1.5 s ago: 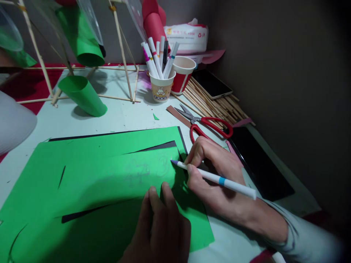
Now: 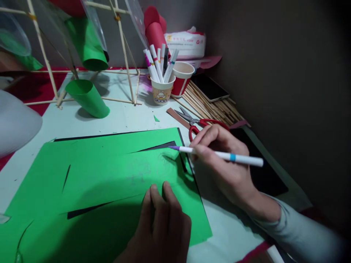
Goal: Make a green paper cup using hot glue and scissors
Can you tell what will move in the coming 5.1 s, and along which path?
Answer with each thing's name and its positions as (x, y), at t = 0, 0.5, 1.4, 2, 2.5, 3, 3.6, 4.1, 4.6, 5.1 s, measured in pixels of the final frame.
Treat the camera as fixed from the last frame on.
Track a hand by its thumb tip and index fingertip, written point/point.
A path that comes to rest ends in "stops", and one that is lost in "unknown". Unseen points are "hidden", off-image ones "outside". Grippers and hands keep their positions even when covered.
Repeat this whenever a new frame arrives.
white marker with purple tip: (217, 155) (239, 123) (273, 89) (200, 153) (189, 166) (180, 176) (178, 179) (140, 173) (158, 125) (171, 54)
small white marker cap: hidden hidden (75, 154) (114, 176) (116, 185) (129, 194) (121, 200) (99, 184) hidden hidden
left hand: (173, 218)/(174, 207) (171, 217)/(171, 210) (82, 153)/(97, 163) (115, 170)/(115, 174) (121, 178)/(122, 185) (135, 188)/(133, 195) (133, 189)/(134, 204) (104, 175)/(119, 189) (78, 181)/(90, 153) (136, 220)/(145, 208)
right hand: (195, 146)/(205, 155) (237, 112)/(245, 129) (259, 81)/(257, 91) (192, 152)/(193, 155) (174, 165)/(181, 170) (159, 177)/(171, 188) (155, 183)/(167, 193) (158, 169)/(159, 173) (168, 133)/(164, 135) (168, 51)/(170, 56)

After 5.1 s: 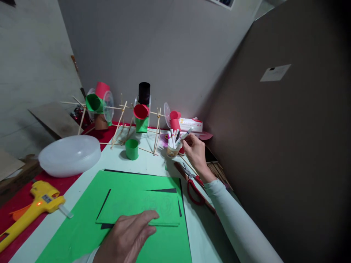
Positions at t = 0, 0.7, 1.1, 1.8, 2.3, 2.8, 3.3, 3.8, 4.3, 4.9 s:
green paper strip with drawing: (140, 205) (140, 205) (140, 205) (140, 205) (140, 205) (144, 207) (146, 205) (141, 203) (143, 198) (142, 199)
left hand: (152, 229)/(160, 219) outside outside (134, 193)/(133, 199) (120, 189)/(121, 185) (120, 191)/(118, 190) (121, 189)/(116, 190) (120, 182)/(115, 186) (120, 174)/(120, 177) (115, 169)/(112, 165)
right hand: (180, 139)/(181, 139) (188, 161)/(186, 158) unknown

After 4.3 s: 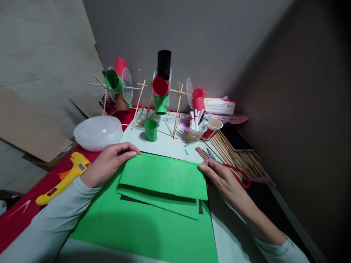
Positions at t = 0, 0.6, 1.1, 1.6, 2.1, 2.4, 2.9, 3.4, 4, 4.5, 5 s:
green paper strip with drawing: (163, 176) (163, 176) (157, 184) (156, 206) (168, 232) (164, 229) (164, 226) (162, 230) (191, 204) (178, 182) (171, 173)
left hand: (139, 152)/(139, 155) (134, 144)/(131, 142) (136, 145)/(134, 143) (152, 157)/(149, 156) (173, 178)/(168, 176) (175, 181)/(171, 180) (175, 183)/(170, 178) (175, 189)/(173, 182) (161, 161)/(157, 168) (166, 173)/(161, 172) (161, 170)/(154, 172)
right hand: (200, 165)/(204, 176) (202, 163)/(204, 176) (196, 173)/(194, 177) (197, 191)/(191, 196) (199, 211)/(187, 217) (187, 217)/(176, 212) (176, 196)/(173, 182) (177, 199)/(165, 195) (201, 183)/(196, 184) (197, 193)/(188, 196) (186, 184)/(191, 170)

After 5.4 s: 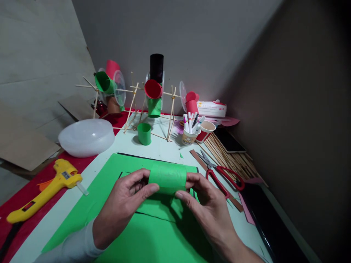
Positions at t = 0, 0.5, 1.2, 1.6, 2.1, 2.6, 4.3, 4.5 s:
green paper strip with drawing: (167, 178) (168, 180) (168, 186) (168, 186) (172, 179) (170, 184) (154, 198) (153, 196)
left hand: (159, 184)/(149, 190) (155, 185)/(152, 175) (157, 182)/(152, 185) (158, 183)/(154, 187) (164, 187)/(155, 176) (163, 188)/(152, 186) (153, 172)/(153, 168) (151, 172)/(152, 168)
right hand: (178, 191)/(182, 181) (179, 189)/(183, 187) (178, 185)/(183, 189) (179, 185)/(184, 191) (183, 184)/(187, 194) (182, 185)/(184, 178) unknown

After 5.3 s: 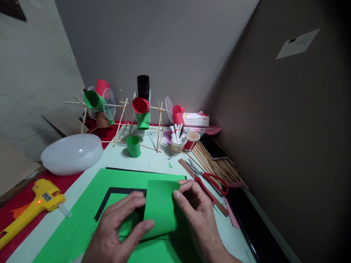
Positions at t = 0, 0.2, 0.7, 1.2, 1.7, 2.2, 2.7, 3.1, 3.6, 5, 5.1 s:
green paper strip with drawing: (162, 207) (161, 207) (158, 210) (154, 209) (147, 224) (145, 225) (156, 206) (157, 198) (157, 196) (145, 216) (145, 218)
left hand: (148, 217)/(145, 202) (147, 209)/(147, 206) (144, 207)/(143, 204) (144, 197)/(144, 188) (148, 199)/(150, 207) (147, 198)/(149, 214) (151, 203)/(147, 191) (155, 203)/(148, 187) (152, 198)/(146, 189) (135, 197)/(139, 201) (135, 198)/(143, 204)
right hand: (174, 189)/(179, 197) (174, 190)/(180, 199) (173, 195)/(179, 200) (167, 196)/(169, 187) (162, 201)/(163, 208) (163, 205)/(160, 218) (171, 188)/(170, 204) (174, 185)/(171, 197) (178, 184)/(173, 196) (165, 210)/(164, 217) (169, 208)/(166, 218)

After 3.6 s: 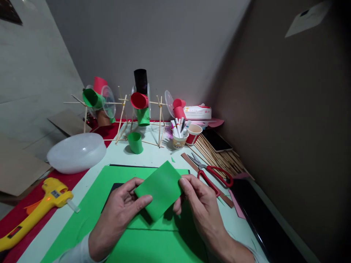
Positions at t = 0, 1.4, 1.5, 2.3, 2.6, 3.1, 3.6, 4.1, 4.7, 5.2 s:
green paper strip with drawing: (160, 190) (148, 209) (148, 211) (156, 196) (155, 201) (151, 211) (149, 215) (150, 208) (140, 201) (134, 201)
left hand: (155, 192)/(149, 184) (137, 191)/(142, 195) (137, 192)/(145, 198) (120, 212)/(138, 201) (129, 205)/(143, 200) (139, 192)/(148, 183) (142, 190)/(150, 188) (148, 190)/(146, 180) (147, 184)/(145, 183) (140, 185)/(142, 182)
right hand: (180, 178)/(175, 190) (168, 203)/(167, 211) (171, 202)/(169, 211) (189, 220)/(169, 206) (178, 206)/(169, 206) (171, 199)/(163, 188) (168, 198)/(163, 193) (167, 189)/(164, 187) (210, 173)/(211, 173) (210, 176)/(211, 171)

